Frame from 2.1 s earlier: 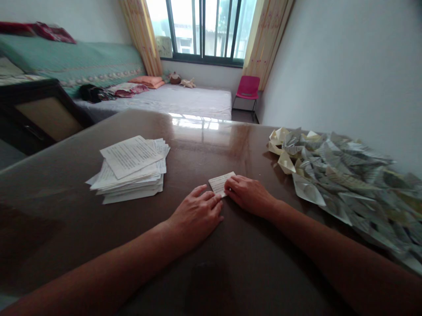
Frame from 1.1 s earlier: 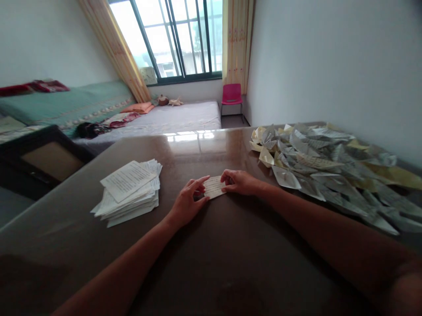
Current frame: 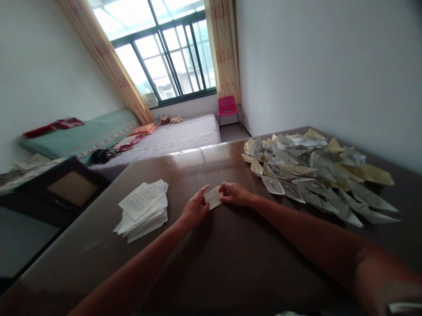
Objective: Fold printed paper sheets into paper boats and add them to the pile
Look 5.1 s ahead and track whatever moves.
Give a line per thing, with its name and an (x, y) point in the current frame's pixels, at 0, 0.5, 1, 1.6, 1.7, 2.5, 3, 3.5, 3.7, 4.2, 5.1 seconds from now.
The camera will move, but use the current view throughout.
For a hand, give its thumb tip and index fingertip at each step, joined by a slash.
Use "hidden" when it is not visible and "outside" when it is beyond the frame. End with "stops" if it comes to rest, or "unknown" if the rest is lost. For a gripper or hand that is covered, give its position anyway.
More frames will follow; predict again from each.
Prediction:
folded printed paper sheet: (214, 197) (212, 183) (216, 188) (217, 193) (218, 189) (211, 188) stops
left hand: (209, 204)/(208, 185) (207, 186)/(201, 172) (207, 188)/(202, 175) (201, 187)/(200, 177) (204, 192)/(208, 182) (211, 201)/(215, 199) (209, 204)/(213, 203) (208, 203)/(212, 202) (208, 202)/(212, 202) (210, 204)/(216, 199) (203, 199)/(207, 193)
right hand: (221, 199)/(221, 192) (220, 182)/(221, 172) (220, 181)/(222, 175) (220, 184)/(221, 178) (221, 182)/(222, 176) (223, 196)/(221, 197) (219, 190)/(223, 191) (220, 189)/(225, 191) (220, 190)/(225, 191) (220, 190)/(224, 190) (224, 192)/(223, 192)

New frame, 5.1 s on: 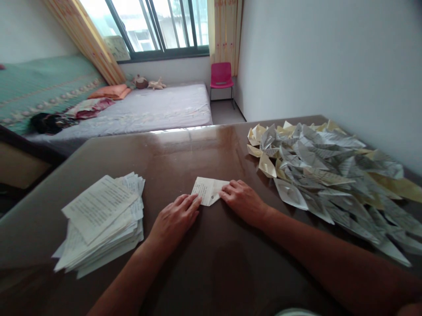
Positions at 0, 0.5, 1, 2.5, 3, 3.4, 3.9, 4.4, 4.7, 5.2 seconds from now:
folded printed paper sheet: (208, 190) (208, 189) (209, 191) (215, 199) (215, 199) (215, 198) (215, 198) (215, 197) (214, 197) (211, 200)
left hand: (196, 210)/(202, 200) (190, 208)/(202, 199) (199, 210)/(206, 204) (209, 205)/(205, 209) (208, 205)/(205, 209) (208, 205)/(205, 209) (210, 205)/(205, 208) (211, 207)/(215, 200) (210, 217)/(219, 206) (210, 219)/(218, 204)
right hand: (225, 199)/(223, 197) (226, 191)/(220, 190) (226, 189)/(220, 192) (222, 215)/(222, 209) (219, 215)/(223, 212) (219, 212)/(223, 211) (218, 213)/(223, 212) (220, 212)/(224, 209) (219, 213)/(224, 209) (230, 213)/(220, 219)

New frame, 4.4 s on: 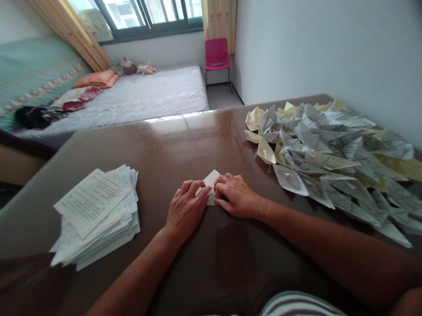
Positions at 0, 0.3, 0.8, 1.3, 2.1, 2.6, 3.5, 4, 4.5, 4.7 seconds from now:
folded printed paper sheet: (211, 187) (210, 187) (207, 190) (208, 189) (206, 201) (206, 194) stops
left hand: (207, 197)/(211, 190) (206, 207)/(215, 195) (206, 209)/(214, 194) (202, 208)/(208, 195) (189, 192)/(199, 179) (201, 212)/(203, 196) (203, 210)/(203, 194) (201, 208)/(202, 195) (203, 209)/(202, 191) (203, 209)/(203, 191)
right hand: (216, 202)/(220, 199) (216, 202)/(221, 199) (226, 202)/(216, 209) (227, 214)/(220, 212) (218, 194)/(209, 196) (219, 200)/(214, 190) (216, 200)/(213, 197) (216, 199)/(213, 196) (212, 204)/(211, 192) (215, 196)/(211, 191)

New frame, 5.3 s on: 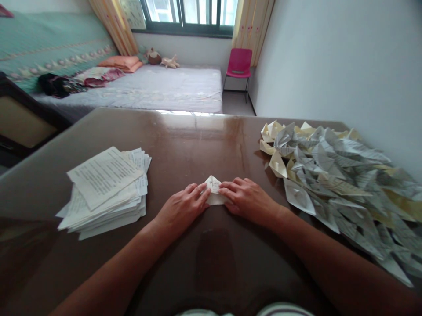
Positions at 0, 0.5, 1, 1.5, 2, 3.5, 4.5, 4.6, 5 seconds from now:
left hand: (206, 204)/(211, 191) (209, 207)/(210, 189) (209, 205)/(210, 188) (209, 206)/(211, 191) (207, 202)/(210, 192) (203, 202)/(206, 200) (207, 195)/(209, 196) (206, 194)/(208, 195) (205, 188)/(203, 192)
right hand: (227, 202)/(219, 194) (230, 203)/(218, 189) (227, 195)/(222, 194) (230, 193)/(229, 197) (231, 195)/(236, 195) (229, 194)/(232, 194) (226, 194)/(222, 194) (226, 192)/(224, 193) (227, 187)/(231, 188)

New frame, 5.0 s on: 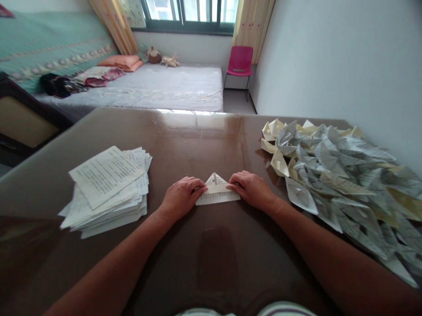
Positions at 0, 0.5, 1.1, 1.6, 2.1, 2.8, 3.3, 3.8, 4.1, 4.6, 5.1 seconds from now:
folded printed paper sheet: (216, 190) (216, 190) (215, 186) (218, 189) (216, 189) (215, 187) (217, 181) stops
left hand: (206, 187)/(204, 191) (202, 186)/(201, 184) (218, 205)/(224, 193) (211, 206)/(212, 191) (204, 195)/(197, 199) (213, 191)/(209, 187) (206, 192)/(215, 181) (207, 195)/(210, 195) (205, 184)/(206, 186) stops
right hand: (228, 185)/(232, 187) (229, 186)/(233, 186) (230, 198)/(223, 190) (242, 203)/(234, 190) (231, 187)/(233, 185) (223, 188)/(226, 176) (228, 186)/(227, 185) (232, 193)/(227, 195) (233, 184)/(231, 185) (232, 184)/(233, 182) (232, 183)/(233, 181)

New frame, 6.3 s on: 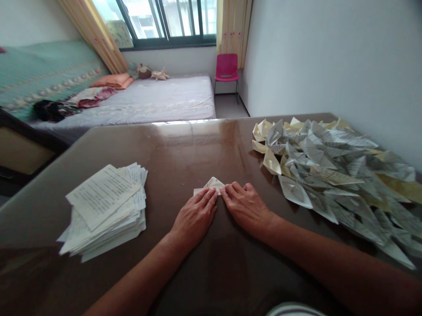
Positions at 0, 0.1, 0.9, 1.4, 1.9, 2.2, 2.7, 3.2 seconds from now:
left hand: (216, 208)/(219, 194) (214, 207)/(216, 194) (206, 201)/(205, 198) (210, 202)/(214, 195) (209, 203)/(213, 196) (210, 202)/(213, 196) (209, 202)/(213, 196) (209, 194)/(209, 177)
right hand: (228, 201)/(222, 193) (232, 200)/(226, 194) (227, 193)/(230, 186) (226, 196)/(225, 184) (225, 195)/(221, 190) (228, 194)/(219, 188) (227, 196)/(220, 194) (223, 188)/(222, 189)

